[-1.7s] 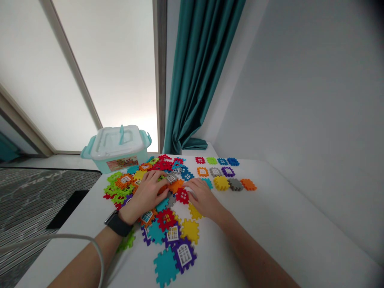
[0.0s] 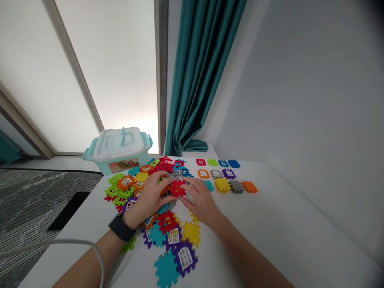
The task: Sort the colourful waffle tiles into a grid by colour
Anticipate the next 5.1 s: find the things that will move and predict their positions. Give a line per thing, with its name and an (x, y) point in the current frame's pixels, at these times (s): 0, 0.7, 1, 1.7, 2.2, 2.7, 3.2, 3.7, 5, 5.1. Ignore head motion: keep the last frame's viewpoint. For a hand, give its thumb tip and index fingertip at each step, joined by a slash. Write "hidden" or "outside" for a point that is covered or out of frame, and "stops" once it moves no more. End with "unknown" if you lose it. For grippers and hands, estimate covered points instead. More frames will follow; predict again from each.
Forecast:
red window waffle tile: (178, 189) (186, 184) (196, 182) (206, 166) (202, 161) stops
left hand: (176, 196)/(174, 182) (185, 192)/(182, 180) (194, 190)/(191, 178) (195, 187)/(198, 180) stops
right hand: (182, 197)/(179, 189) (190, 192)/(187, 185) (201, 189)/(197, 182) (210, 172)/(207, 165) (206, 165)/(205, 161) (205, 165)/(204, 162) (205, 165)/(203, 162) stops

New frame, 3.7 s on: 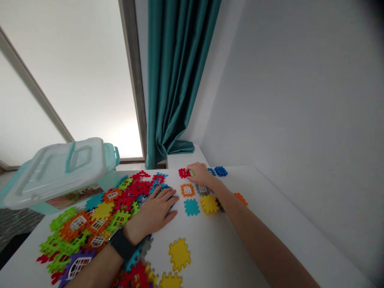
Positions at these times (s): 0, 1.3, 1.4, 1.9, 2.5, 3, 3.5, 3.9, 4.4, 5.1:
solid yellow waffle tile: (179, 254) (179, 254) (179, 254) (179, 254) (179, 254) (179, 254) (177, 247) (162, 229) (155, 237) (156, 230)
left hand: (176, 212)/(180, 201) (176, 212)/(180, 202) (176, 212)/(180, 201) (163, 199)/(166, 191) (153, 216)/(158, 209) (149, 240)/(155, 233) (149, 248)/(158, 241) (145, 245)/(149, 235) (135, 245)/(141, 246) (142, 242)/(145, 230)
right hand: (189, 177)/(186, 174) (188, 178)/(184, 174) (187, 181)/(183, 176) (181, 205)/(176, 202) (176, 218)/(170, 215) (179, 235)/(178, 238) (183, 266)/(174, 250) (165, 246)/(160, 230) (155, 257)/(153, 241) (165, 241)/(164, 240)

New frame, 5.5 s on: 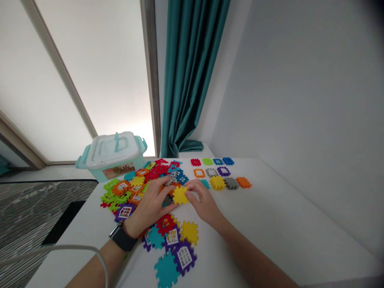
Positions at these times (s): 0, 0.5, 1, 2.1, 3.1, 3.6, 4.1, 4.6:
left hand: (175, 201)/(175, 189) (172, 198)/(172, 184) (173, 200)/(172, 186) (167, 197)/(171, 192) (174, 201)/(172, 195) (166, 194)/(171, 190) (167, 194)/(173, 190) (172, 203)/(172, 189)
right hand: (187, 192)/(185, 192) (184, 200)/(180, 191) (186, 200)/(180, 191) (185, 204)/(178, 188) (181, 202)/(184, 186) (183, 203)/(180, 188) (182, 205)/(176, 193) (182, 202)/(178, 193)

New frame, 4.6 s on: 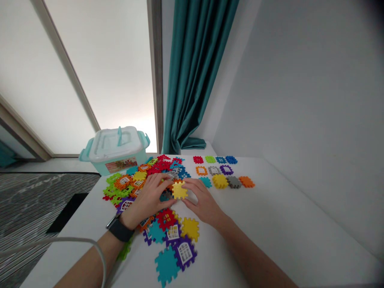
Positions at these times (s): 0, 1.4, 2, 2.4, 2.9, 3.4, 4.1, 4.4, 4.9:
left hand: (173, 199)/(174, 186) (174, 198)/(175, 186) (173, 189)/(174, 193) (173, 190)/(173, 194) (174, 190)/(174, 194) (174, 197)/(174, 190) (176, 199)/(175, 184) (176, 198)/(174, 184) (179, 198)/(177, 182)
right hand: (184, 199)/(180, 189) (189, 196)/(183, 196) (188, 187)/(188, 192) (188, 188)/(187, 193) (188, 191)/(186, 193) (188, 197)/(184, 194) (184, 199)/(183, 189) (183, 199)/(182, 189) (187, 196)/(185, 188)

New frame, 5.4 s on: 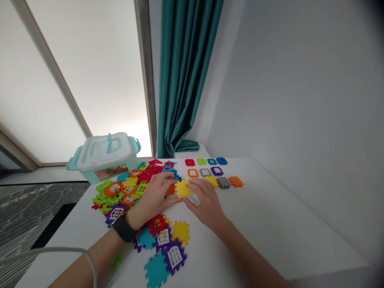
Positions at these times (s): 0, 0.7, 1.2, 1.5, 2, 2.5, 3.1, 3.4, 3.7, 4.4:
solid yellow waffle tile: (183, 189) (213, 183) (211, 180) stops
left hand: (181, 198)/(176, 185) (202, 199)/(204, 190) (199, 206)/(200, 208) (199, 206)/(199, 209) (200, 207)/(199, 209) (199, 207)/(199, 209) (199, 208)/(199, 209) (199, 208)/(200, 209) (198, 205)/(199, 204) (171, 203)/(172, 200)
right hand: (185, 197)/(185, 188) (217, 192)/(216, 183) (215, 186)/(213, 180) (214, 187)/(212, 180) (214, 186)/(212, 180) (214, 187)/(212, 180) (215, 190)/(210, 183) (216, 191)/(209, 183) (216, 192)/(209, 184) (193, 206)/(184, 202)

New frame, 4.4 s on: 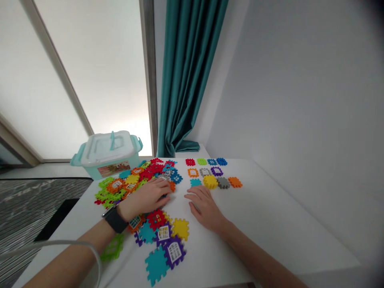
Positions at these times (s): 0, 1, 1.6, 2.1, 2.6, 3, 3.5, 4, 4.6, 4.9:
purple window waffle tile: (174, 252) (174, 225) (177, 219) (177, 219) (179, 219) (178, 217) (178, 217) (179, 210) (166, 196) (167, 195)
solid teal waffle tile: (157, 265) (160, 240) (159, 233) stops
left hand: (171, 200)/(173, 197) (167, 218)/(168, 204) (169, 214)/(171, 204) (170, 229)/(173, 207) (168, 222)/(173, 206) (168, 219)/(168, 211) (168, 224)/(168, 212) (168, 220)/(170, 207) (161, 205)/(162, 191) (161, 203)/(162, 190)
right hand: (193, 203)/(184, 200) (172, 222)/(171, 209) (186, 222)/(173, 209) (188, 226)/(172, 210) (189, 225)/(177, 209) (186, 215)/(177, 205) (178, 232)/(174, 211) (179, 219)/(176, 203) (165, 207)/(163, 189) (172, 204)/(171, 187)

